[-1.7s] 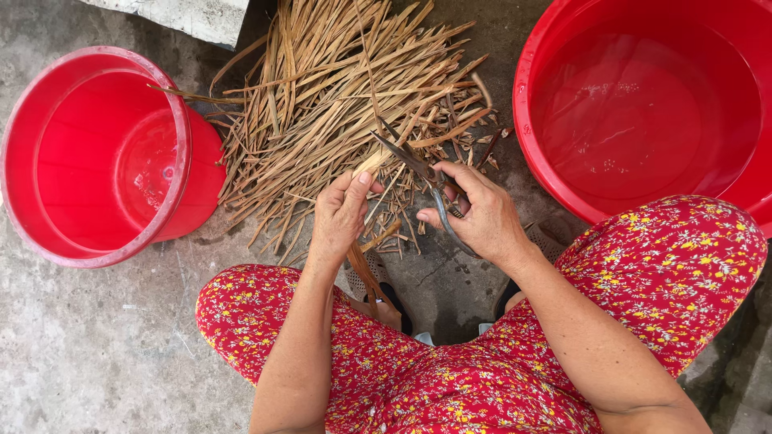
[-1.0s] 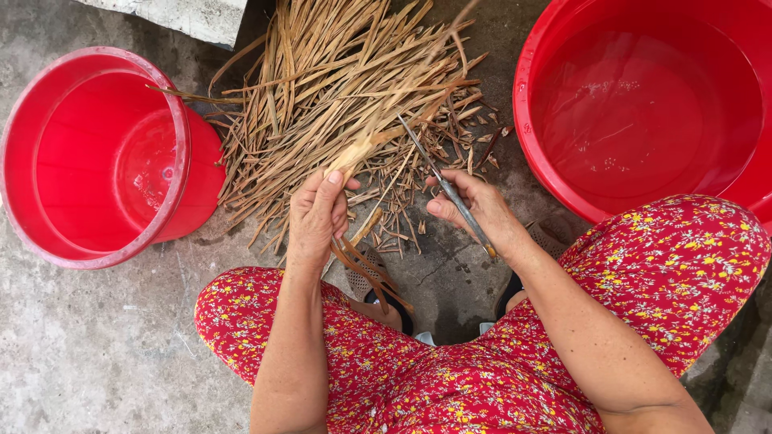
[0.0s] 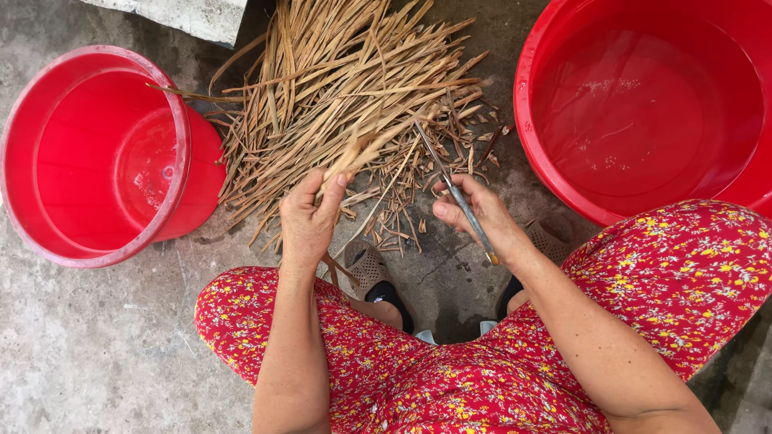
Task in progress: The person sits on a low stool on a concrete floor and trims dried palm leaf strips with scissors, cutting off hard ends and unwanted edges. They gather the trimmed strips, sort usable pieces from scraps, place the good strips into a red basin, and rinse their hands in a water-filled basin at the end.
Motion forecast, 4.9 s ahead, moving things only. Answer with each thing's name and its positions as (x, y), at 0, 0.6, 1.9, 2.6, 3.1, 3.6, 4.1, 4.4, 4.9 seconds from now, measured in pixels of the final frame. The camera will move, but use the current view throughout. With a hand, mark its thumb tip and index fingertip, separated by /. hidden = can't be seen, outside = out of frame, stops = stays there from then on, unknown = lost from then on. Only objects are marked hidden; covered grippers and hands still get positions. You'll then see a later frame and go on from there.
metal scissors: (451, 186) (482, 169) (460, 163) (741, 302) outside hidden hidden hidden hidden
small handful of dried strips: (344, 165) (319, 172) hidden hidden (299, 141) (377, 74) (527, 107) (551, 99) (457, 23)
bundle of pale dried strips: (350, 115) (350, 115) (350, 115) (350, 115) (350, 115) (350, 115) (350, 115) (368, 110) (407, 162)
left hand: (342, 178)/(346, 179) (316, 182)/(329, 184) unknown
right hand: (435, 207)/(436, 189) (470, 169)/(460, 174) (437, 173)/(455, 156) (731, 280)/(767, 293) (753, 254)/outside (409, 163)/(420, 117) (502, 128)/(493, 133) (520, 121)/(512, 125) (447, 60)/(448, 56)

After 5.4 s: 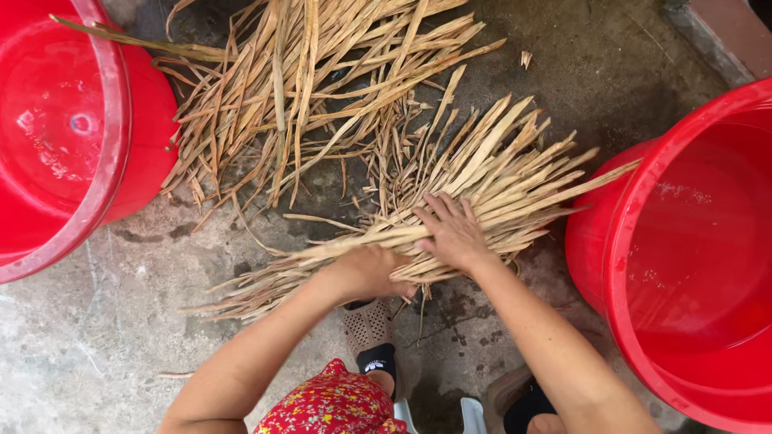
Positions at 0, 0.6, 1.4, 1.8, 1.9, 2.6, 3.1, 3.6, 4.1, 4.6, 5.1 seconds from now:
bundle of pale dried strips: (416, 235) (425, 221) stops
bundle of tan dried strips: (289, 84) (293, 77) (293, 67) (289, 58) (292, 56) (276, 65) (275, 52) (274, 57) (257, 67) (265, 52) (267, 57)
left hand: (407, 285)/(407, 249) (325, 108)/(314, 98) (350, 108)/(337, 87) (326, 104)/(312, 69) (347, 113)/(332, 83) (314, 82)/(299, 72) (277, 69)/(265, 21) (310, 102)/(279, 41) (286, 154)/(278, 131) (289, 102)/(256, 53) (244, 8)/outside

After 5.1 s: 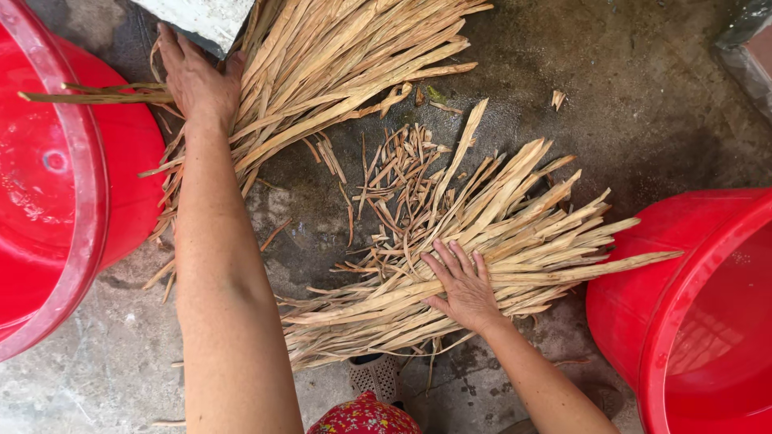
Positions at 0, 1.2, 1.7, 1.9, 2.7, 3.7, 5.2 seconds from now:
bundle of tan dried strips: (271, 90) (290, 131) (241, 142) (153, 215) outside (131, 313) (131, 313)
red bucket with faded rim: (54, 175) (54, 175) (54, 175) (54, 175) (54, 175) outside (104, 241)
left hand: (246, 45)/(163, 1) (293, 167)/(255, 124) (242, 177)/(218, 156) (121, 266)/(93, 254) outside (147, 330)/(144, 304) (404, 325)/(420, 271)
right hand: (423, 302)/(425, 255) (419, 299)/(421, 253) (416, 291)/(415, 241) (428, 300)/(424, 255) (459, 364)/(456, 333) (446, 389)/(448, 358) (462, 394)/(467, 363)

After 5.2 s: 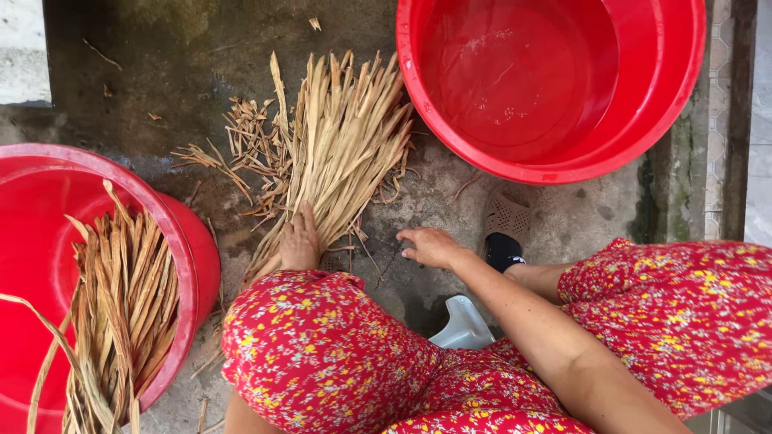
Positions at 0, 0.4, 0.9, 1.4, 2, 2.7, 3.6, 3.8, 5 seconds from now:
bundle of pale dried strips: (328, 181) (324, 181) (322, 189) (278, 207) (173, 199) (301, 193) (322, 209) (317, 208) (200, 227)
wide red plastic basin: (549, 60) (549, 60) (541, 44) (531, 77) (511, 126) (522, 139) (506, 140) stops
left hand: (329, 238)/(304, 186) (313, 233)/(294, 210) (310, 261)/(292, 241) (252, 270)/(247, 248) (155, 261)/(149, 229) (302, 246)/(277, 217) (327, 259)/(302, 264) (325, 252)/(290, 251) (212, 278)/(204, 246)
right hand: (397, 254)/(391, 234) (439, 164)/(465, 118) (480, 149)/(478, 140) (489, 198)/(485, 188) (461, 247)/(461, 239) (414, 262)/(409, 229) (308, 270)/(319, 268) (295, 263)/(307, 261) (323, 253)/(319, 234)

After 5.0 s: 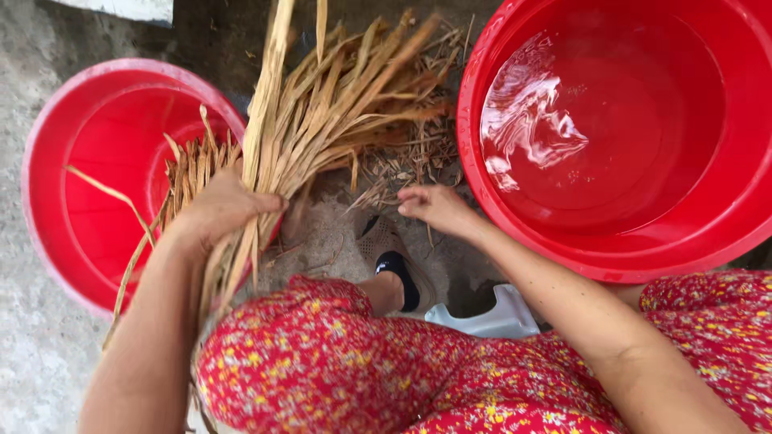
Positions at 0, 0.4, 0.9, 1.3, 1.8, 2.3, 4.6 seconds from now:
bundle of pale dried strips: (277, 157) (214, 159) (345, 78) (325, 99) (346, 123) (325, 114) outside
left hand: (281, 208)/(277, 177) (267, 168)/(256, 146) (382, 233)/(364, 190) (356, 153)/outside (379, 140)/(347, 90) (363, 156)/(333, 82) outside
right hand: (388, 208)/(386, 189) (317, 215)/(278, 103) (314, 98)/(322, 44) (267, 73)/outside (333, 165)/(341, 55) (323, 164)/(320, 29) outside

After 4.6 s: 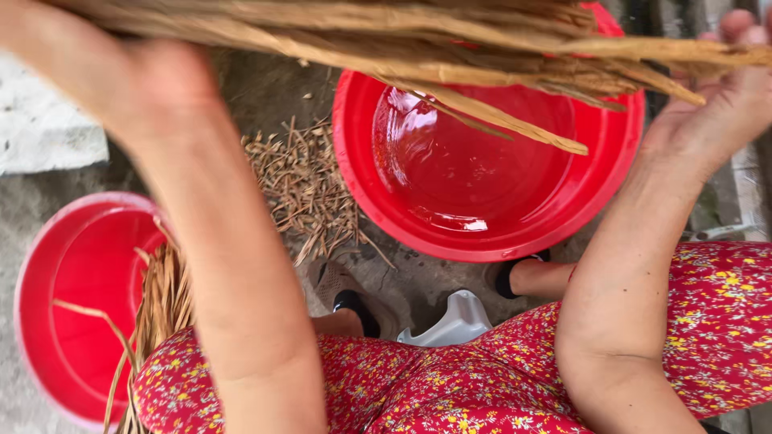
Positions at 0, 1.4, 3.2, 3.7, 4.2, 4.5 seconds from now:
bundle of pale dried strips: (362, 36) (485, 160) (363, 68) (94, 232) outside (135, 400)
left hand: (59, 3)/outside (450, 151)/(435, 133) (353, 4)/outside unknown
right hand: (745, 39)/(755, 22) (449, 160)/(465, 158) (528, 84)/(521, 72) (510, 99)/(507, 88) (484, 110)/(479, 101) (481, 119)/(475, 110)

